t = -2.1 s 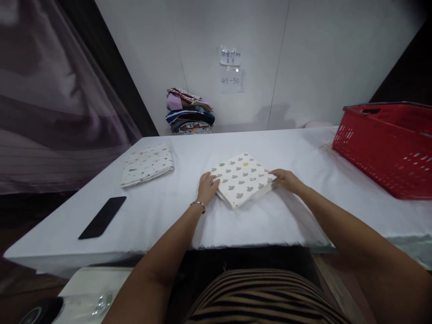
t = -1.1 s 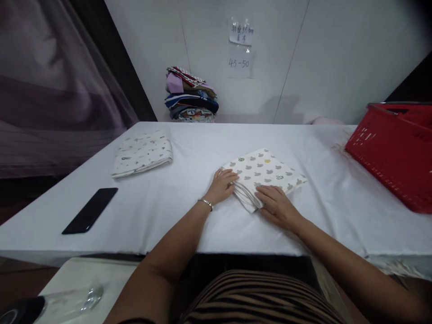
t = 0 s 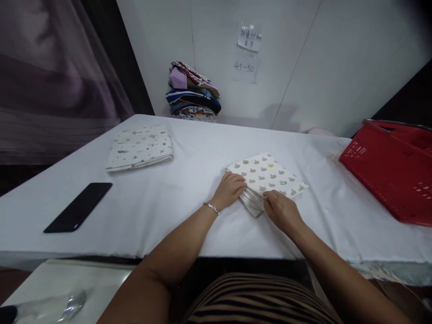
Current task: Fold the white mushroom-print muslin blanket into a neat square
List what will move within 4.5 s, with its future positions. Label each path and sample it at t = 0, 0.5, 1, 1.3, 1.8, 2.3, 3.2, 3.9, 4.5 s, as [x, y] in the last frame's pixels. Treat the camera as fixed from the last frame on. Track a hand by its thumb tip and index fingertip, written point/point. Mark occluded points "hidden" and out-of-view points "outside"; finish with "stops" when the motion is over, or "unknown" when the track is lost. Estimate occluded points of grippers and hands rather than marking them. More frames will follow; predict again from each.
left hand: [245, 187]/[248, 187] [248, 190]/[250, 190] [246, 190]/[249, 192] [244, 193]/[248, 191] [242, 193]/[252, 188] [237, 188]/[246, 190] [227, 181]/[227, 185] [237, 182]/[233, 187] [236, 184]/[234, 186]
right hand: [267, 200]/[264, 199] [265, 203]/[260, 199] [264, 205]/[259, 200] [258, 211]/[257, 204] [268, 209]/[258, 201] [261, 215]/[251, 210] [252, 194]/[245, 185] [249, 198]/[242, 189] [250, 198]/[243, 189]

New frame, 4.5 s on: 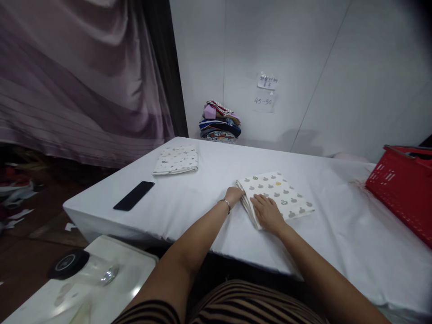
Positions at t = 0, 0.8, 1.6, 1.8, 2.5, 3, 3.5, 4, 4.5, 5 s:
left hand: [245, 194]/[243, 195] [246, 193]/[245, 195] [243, 190]/[241, 194] [243, 186]/[242, 191] [235, 185]/[235, 182] [237, 183]/[241, 180] stops
right hand: [256, 207]/[250, 199] [256, 207]/[250, 199] [250, 210]/[245, 201] [250, 211]/[245, 202] [245, 206]/[240, 197] stops

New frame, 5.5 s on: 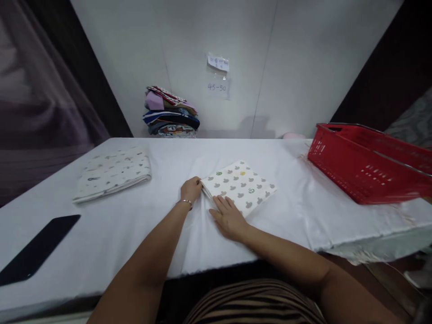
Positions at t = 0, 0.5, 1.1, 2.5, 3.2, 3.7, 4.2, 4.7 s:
white mushroom-print muslin blanket: [239, 189] [239, 189] [238, 190] [239, 195] [249, 193] [247, 193] [247, 191] [252, 190]
left hand: [201, 182]/[203, 183] [224, 189]/[224, 181] [224, 191]/[223, 182] [223, 192]/[222, 182] [218, 181]/[216, 178] [219, 177]/[217, 177] [217, 186]/[216, 189] [232, 192]/[226, 200]
right hand: [216, 221]/[210, 211] [213, 232]/[206, 221] [243, 201]/[242, 191] [242, 169]/[247, 165] [253, 173]/[254, 165] [239, 180]/[238, 172] [241, 179]/[237, 176] [239, 196]/[234, 197]

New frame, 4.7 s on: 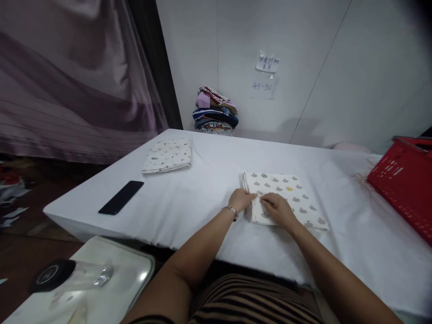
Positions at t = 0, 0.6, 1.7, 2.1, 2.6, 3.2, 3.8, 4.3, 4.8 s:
left hand: [258, 195]/[250, 201] [254, 194]/[249, 201] [250, 197]/[248, 201] [250, 192]/[247, 201] [248, 189]/[247, 194] [246, 185]/[245, 189] [248, 182]/[244, 183] [248, 180]/[244, 183] [249, 189]/[244, 197]
right hand: [264, 200]/[259, 201] [260, 199]/[255, 199] [255, 199]/[250, 195] [253, 199]/[248, 198] [254, 200]/[249, 198] [258, 200]/[254, 199] [300, 193]/[306, 189] [295, 197]/[297, 188] [262, 205]/[257, 196]

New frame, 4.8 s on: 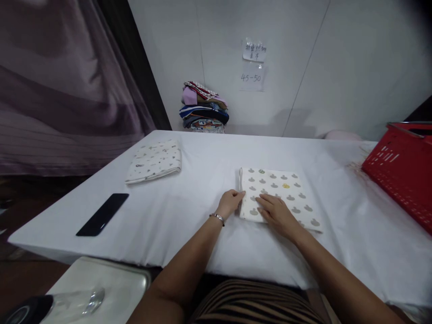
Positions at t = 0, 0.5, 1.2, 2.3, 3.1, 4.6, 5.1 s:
right hand: [259, 208]/[253, 199] [257, 198]/[249, 193] [245, 178]/[238, 178] [244, 175]/[242, 176] [246, 174]/[242, 176] [243, 178]/[239, 178] [241, 175]/[235, 171]

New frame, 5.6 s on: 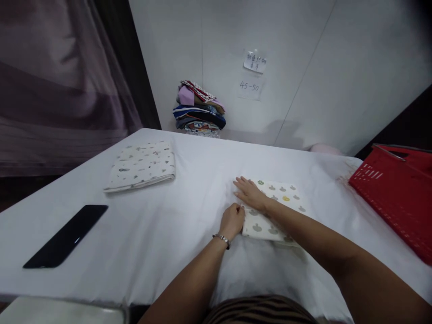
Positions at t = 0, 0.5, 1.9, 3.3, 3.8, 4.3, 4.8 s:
white mushroom-print muslin blanket: [273, 210] [272, 209] [274, 209] [294, 156] [271, 199] [270, 199] [265, 202]
left hand: [242, 207]/[243, 212] [242, 206]/[242, 212] [251, 188]/[242, 181] [253, 163]/[259, 160] [245, 225]/[255, 214] [254, 219]/[250, 221] [253, 220]/[249, 222]
right hand: [234, 194]/[232, 184] [241, 196]/[241, 184] [294, 189]/[298, 186] [323, 176]/[325, 161] [306, 221]/[297, 214] unknown

